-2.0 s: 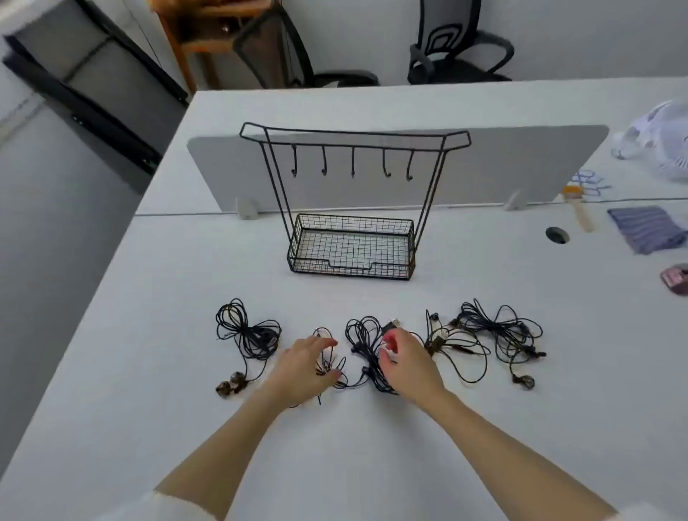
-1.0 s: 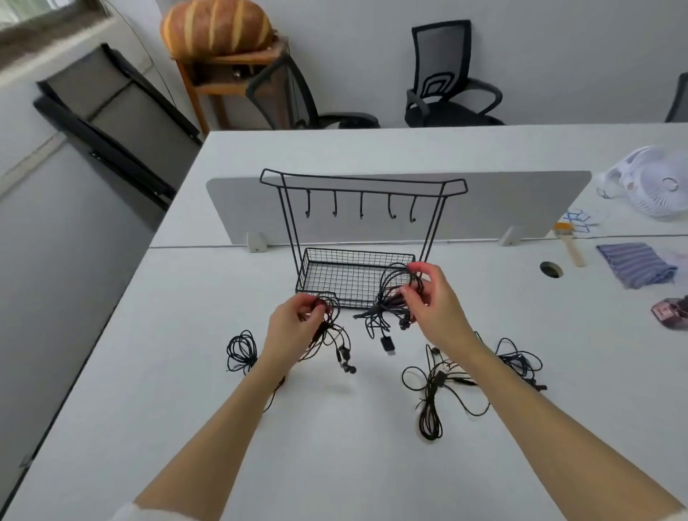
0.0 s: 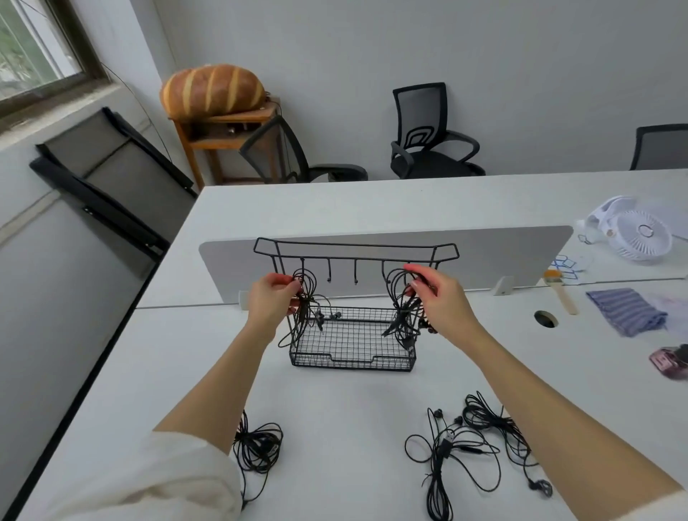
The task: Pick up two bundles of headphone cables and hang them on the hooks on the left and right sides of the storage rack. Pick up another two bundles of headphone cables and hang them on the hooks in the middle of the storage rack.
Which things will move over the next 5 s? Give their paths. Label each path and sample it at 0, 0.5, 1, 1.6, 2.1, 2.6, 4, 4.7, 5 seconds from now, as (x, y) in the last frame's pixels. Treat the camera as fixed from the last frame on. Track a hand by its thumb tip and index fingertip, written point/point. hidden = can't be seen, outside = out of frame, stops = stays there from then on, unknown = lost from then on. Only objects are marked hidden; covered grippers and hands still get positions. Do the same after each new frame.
black earphone cable bundle: (257, 448) (257, 448) (257, 448) (257, 448) (257, 448) (257, 448) (253, 442) (293, 420) (325, 358)
black earphone cable bundle: (404, 306) (405, 301) (405, 287) (409, 286) (392, 295) (409, 283) stops
loosely looped black earphone bundle: (442, 454) (442, 454) (442, 454) (442, 454) (442, 454) (442, 454) (367, 419) (343, 404) (362, 320)
left hand: (297, 283)/(295, 282) (291, 281)/(284, 269) (337, 270)/(335, 251) (337, 270)/(335, 250) (335, 274)/(334, 252) (340, 289)/(330, 247) (236, 451)/(213, 411) (294, 392)/(296, 389) (321, 333)/(322, 329)
right hand: (416, 280)/(404, 265) (421, 273)/(410, 267) (418, 259)/(416, 260) (421, 258)/(417, 255) (427, 287)/(419, 268) (440, 393)/(439, 375) (370, 449)/(338, 431) (351, 370)/(347, 362) (379, 283)/(371, 266)

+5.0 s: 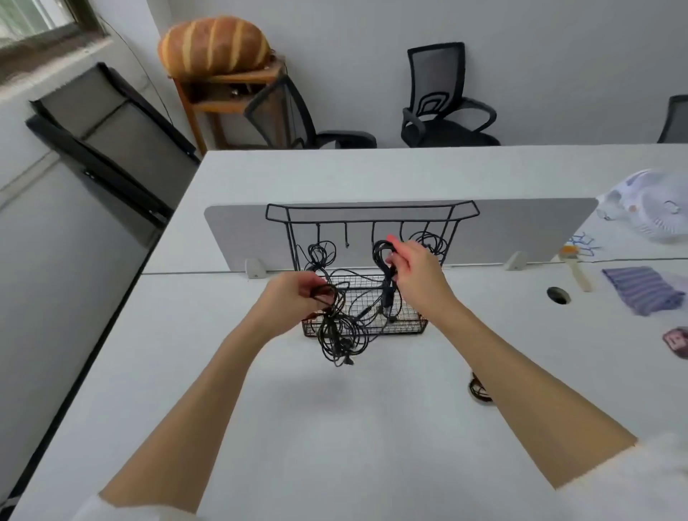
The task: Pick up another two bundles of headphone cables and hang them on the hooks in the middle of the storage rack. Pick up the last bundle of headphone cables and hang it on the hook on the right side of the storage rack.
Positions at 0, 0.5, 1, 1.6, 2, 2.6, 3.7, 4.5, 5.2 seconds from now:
black earphone cable bundle: (339, 325) (343, 279) (359, 267) (360, 273) (357, 270) (350, 269) (362, 284) stops
loosely looped black earphone bundle: (385, 285) (376, 268) (382, 231) stops
black earphone cable bundle: (480, 389) (480, 389) (480, 389) (480, 389) (480, 389) (480, 389) (533, 400) (417, 312) (410, 259)
left hand: (332, 301)/(334, 297) (343, 247)/(341, 250) (353, 232)/(355, 240) (346, 236)/(345, 236) (340, 237)/(344, 244) (343, 246)/(339, 239) (377, 230)/(371, 200) (357, 234)/(359, 204) (355, 236)/(360, 201)
right hand: (394, 252)/(385, 234) (380, 251)/(380, 239) (382, 250)/(375, 237) (360, 248)/(361, 253) (366, 244)/(364, 254) (359, 241)/(356, 258) (480, 387)/(489, 358) (414, 296)/(403, 292) (422, 246)/(409, 255)

